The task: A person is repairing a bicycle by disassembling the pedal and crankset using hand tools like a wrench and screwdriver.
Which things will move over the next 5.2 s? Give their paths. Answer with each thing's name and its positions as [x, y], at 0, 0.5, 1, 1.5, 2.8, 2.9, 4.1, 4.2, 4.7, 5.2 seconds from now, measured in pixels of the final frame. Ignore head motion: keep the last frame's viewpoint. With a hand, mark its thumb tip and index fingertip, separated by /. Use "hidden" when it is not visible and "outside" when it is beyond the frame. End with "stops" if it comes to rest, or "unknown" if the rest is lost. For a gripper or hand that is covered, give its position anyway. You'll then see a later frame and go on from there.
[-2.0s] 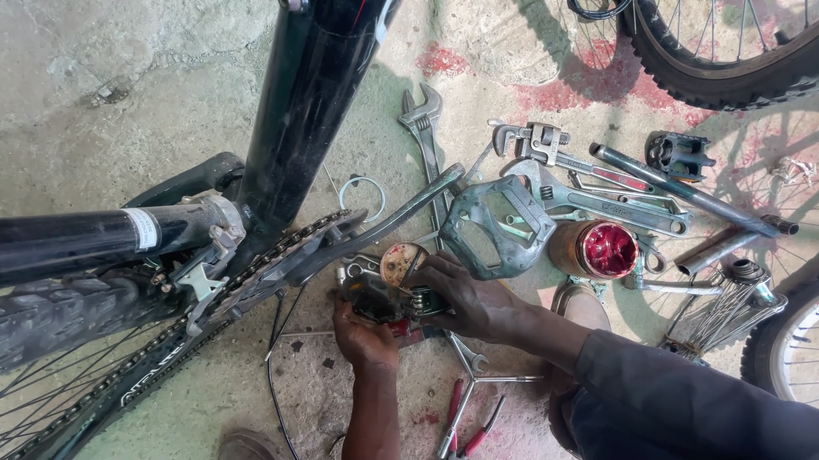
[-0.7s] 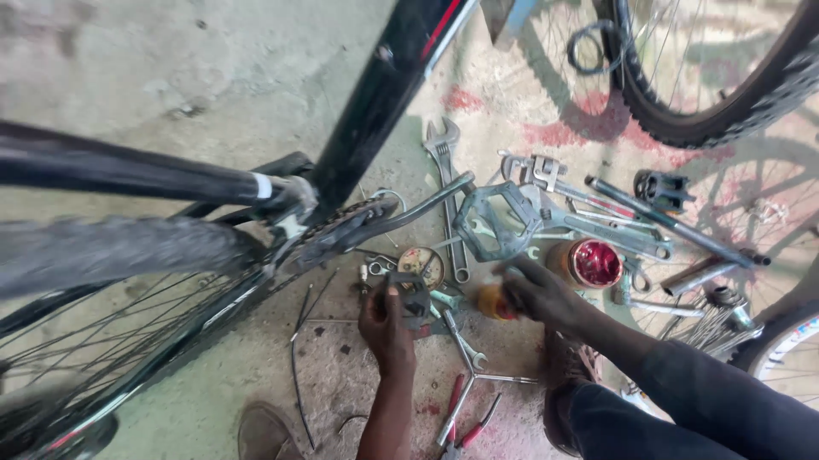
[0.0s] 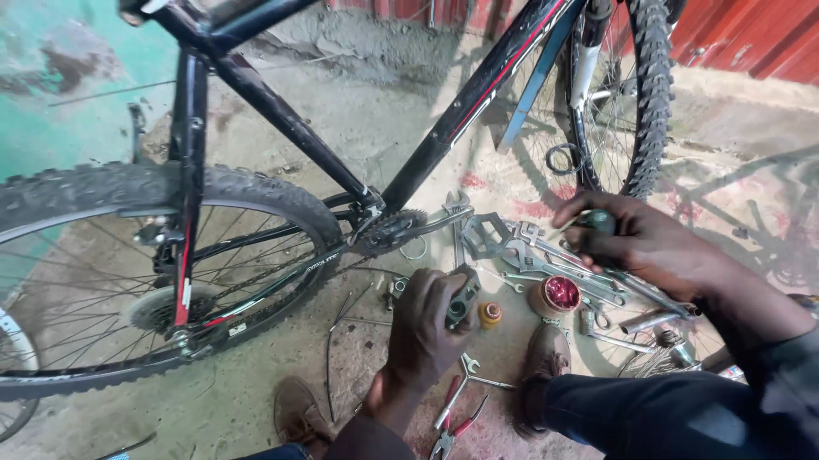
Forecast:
black plastic bicycle pedal: [458, 299] [395, 295] [383, 264] [399, 255] [423, 275] [426, 277] [315, 281] [323, 286] [407, 375] [381, 316]
dirty olive-brown rag: hidden hidden hidden hidden [496, 458] [496, 458] [393, 387] [419, 375] [437, 306] [436, 310]
black folding hex key set: [592, 225] [548, 312] [520, 368] [501, 405] stops
left hand: [473, 297]/[460, 283] [370, 269]/[375, 257] [368, 246]/[364, 237] [403, 235]/[396, 201] [448, 280]/[441, 260] [451, 278]/[439, 264] [310, 273]/[342, 264] [321, 274]/[351, 270] [428, 305]/[451, 320] [374, 288]/[390, 273]
right hand: [568, 238]/[558, 231] [467, 344]/[481, 318] [468, 414]/[469, 410] [488, 294]/[485, 287] [573, 405]/[565, 401] [493, 434]/[497, 435] [397, 330]/[399, 338] [413, 320]/[421, 336] [479, 238]/[452, 236] [459, 280]/[446, 260]

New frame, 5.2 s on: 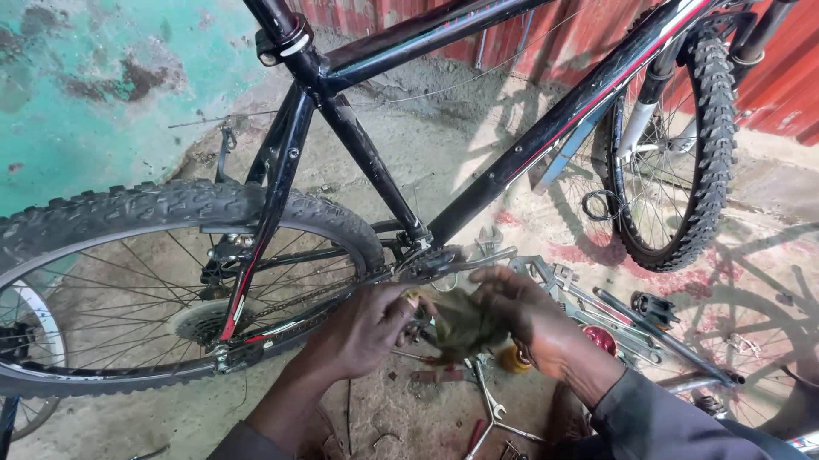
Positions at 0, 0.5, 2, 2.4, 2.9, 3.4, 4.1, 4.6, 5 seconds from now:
black plastic bicycle pedal: [412, 326] [400, 339] [395, 335] [392, 347] [409, 311] [393, 301] [408, 298] [411, 346] [415, 349]
dirty olive-brown rag: [458, 322] [443, 330] [469, 359] [427, 343] [440, 391] [459, 359] [451, 353] [460, 329] [452, 321]
left hand: [410, 299]/[423, 294] [400, 300]/[416, 303] [398, 359]/[399, 310] [404, 374]/[407, 325] [408, 310]/[412, 316] [402, 302]/[386, 283] [426, 307]/[409, 285] [420, 294]/[437, 290] [433, 298]/[439, 300]
right hand: [479, 304]/[470, 287] [457, 331]/[460, 326] [484, 318]/[450, 306] [423, 359]/[416, 345] [430, 321]/[422, 336] [463, 305]/[451, 326] [453, 285]/[441, 303] [457, 276]/[452, 293] [453, 278]/[451, 295]

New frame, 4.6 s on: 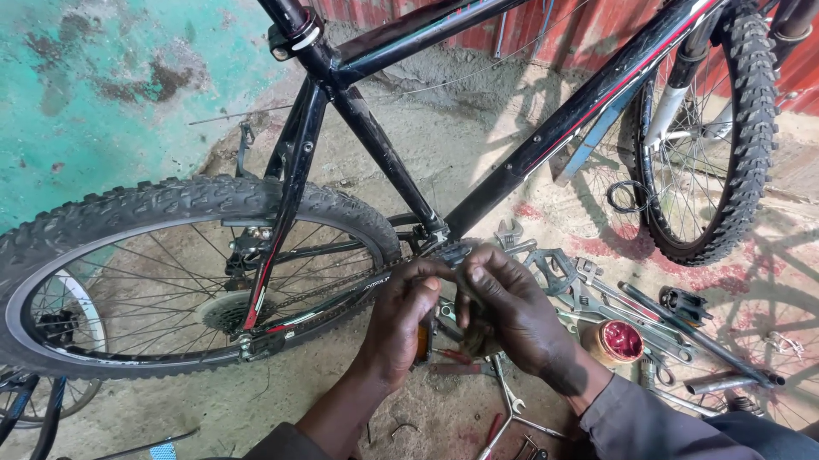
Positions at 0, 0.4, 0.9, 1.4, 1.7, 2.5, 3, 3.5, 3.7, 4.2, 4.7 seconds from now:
black plastic bicycle pedal: [425, 336] [429, 339] [428, 335] [431, 337] [425, 331] [425, 327] [422, 341] [419, 332] [418, 328] [415, 319] [404, 360]
dirty olive-brown rag: [473, 319] [466, 311] [463, 326] [465, 310] [473, 335] [480, 307] [444, 317] [448, 365] [449, 382] [463, 325] [445, 312]
left hand: [434, 284]/[451, 281] [447, 288]/[453, 291] [442, 285]/[445, 283] [447, 289]/[448, 281] [445, 280]/[446, 278] [409, 260]/[444, 283] [433, 275]/[427, 300] [418, 262]/[410, 269] [418, 261]/[409, 260] [407, 264]/[423, 281] [438, 294]/[432, 334]
right hand: [471, 267]/[466, 284] [466, 268]/[465, 285] [464, 274]/[458, 276] [461, 274]/[458, 268] [469, 272]/[455, 262] [445, 306]/[444, 296] [439, 343]/[429, 330] [423, 329]/[422, 337] [424, 327]/[419, 326] [444, 327]/[447, 321] [447, 354]/[432, 339]

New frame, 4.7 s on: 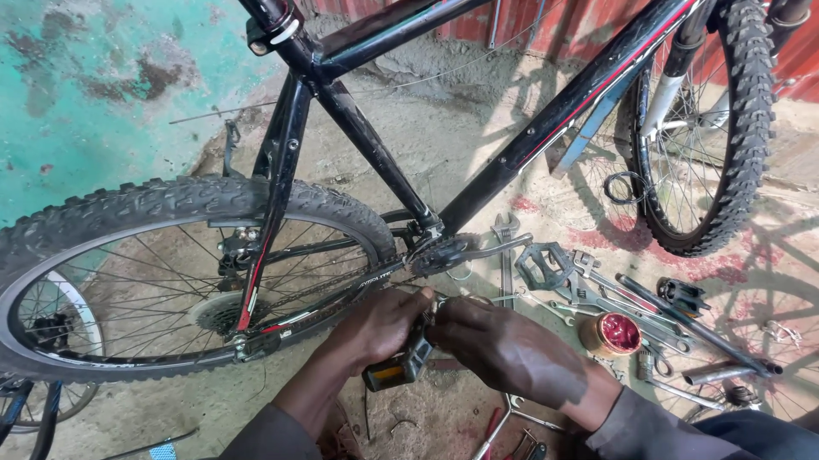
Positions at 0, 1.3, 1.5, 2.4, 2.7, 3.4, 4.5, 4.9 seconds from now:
black plastic bicycle pedal: [399, 359] [403, 331] [403, 337] [400, 372] [412, 381] [386, 369] [388, 338] [389, 307]
dirty olive-brown rag: [439, 310] [442, 394] [443, 405] [471, 313] [482, 307] [439, 315] [422, 351] [432, 375]
left hand: [432, 292]/[428, 332] [394, 257]/[389, 304] [409, 269]/[402, 295] [443, 288]/[443, 309] [461, 311]/[453, 311] [433, 292]/[427, 311] [404, 253]/[409, 287] [364, 228]/[359, 239]
right hand: [441, 352]/[426, 338] [424, 331]/[412, 340] [425, 336]/[418, 343] [492, 246]/[478, 239] [501, 242]/[489, 226] [442, 296]/[442, 273] [423, 348]/[412, 328] [416, 323]/[406, 323]

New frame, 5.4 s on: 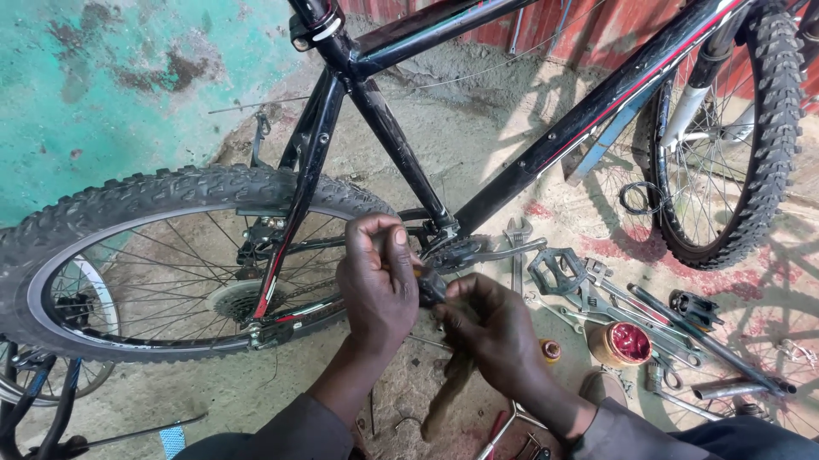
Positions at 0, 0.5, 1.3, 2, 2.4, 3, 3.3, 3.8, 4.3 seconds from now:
black plastic bicycle pedal: [426, 286] [414, 328] [425, 297] [396, 276] [412, 313] [447, 341] [449, 339] [446, 331] [443, 326]
dirty olive-brown rag: [454, 371] [458, 369] [465, 366] [482, 357] [487, 348] [485, 306] [474, 283] [477, 269] [475, 258]
left hand: [402, 230]/[399, 225] [429, 260]/[427, 320] [407, 239]/[407, 261] [351, 221]/[388, 239] [412, 248]/[432, 267] [469, 282]/[470, 268] [470, 278]/[474, 272] [460, 270]/[465, 272] [455, 255]/[463, 262]
right hand: [434, 316]/[443, 308] [447, 340]/[442, 321] [448, 311]/[446, 327] [477, 287]/[464, 282] [490, 274]/[476, 271] [477, 277]/[470, 261] [473, 276]/[477, 252] [490, 261]/[489, 247] [474, 266]/[476, 264]

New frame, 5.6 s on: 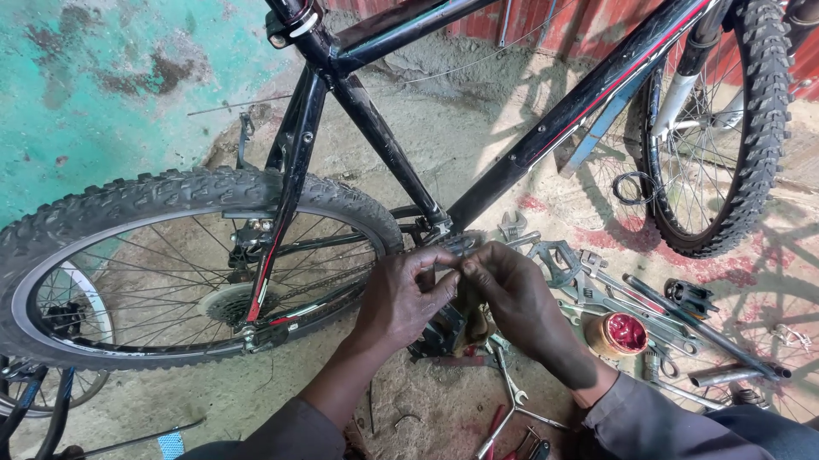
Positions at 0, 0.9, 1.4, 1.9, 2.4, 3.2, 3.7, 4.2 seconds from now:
black plastic bicycle pedal: [439, 330] [431, 328] [425, 283] [465, 284] [422, 287] [415, 297] [415, 298] [407, 294]
dirty olive-brown rag: [471, 307] [456, 274] [464, 321] [461, 339] [473, 316] [463, 339] [460, 332] [454, 351]
left hand: [460, 273]/[459, 267] [451, 259]/[454, 262] [383, 226]/[420, 257] [427, 245]/[450, 256] [408, 238]/[418, 251] [401, 244]/[399, 275] [403, 246]/[404, 279] [398, 248]/[395, 267]
right hand: [458, 272]/[456, 285] [449, 281]/[445, 268] [467, 266]/[461, 272] [453, 274]/[457, 268] [469, 268]/[471, 259] [448, 309]/[435, 298] [450, 305]/[451, 291] [445, 313]/[428, 321]

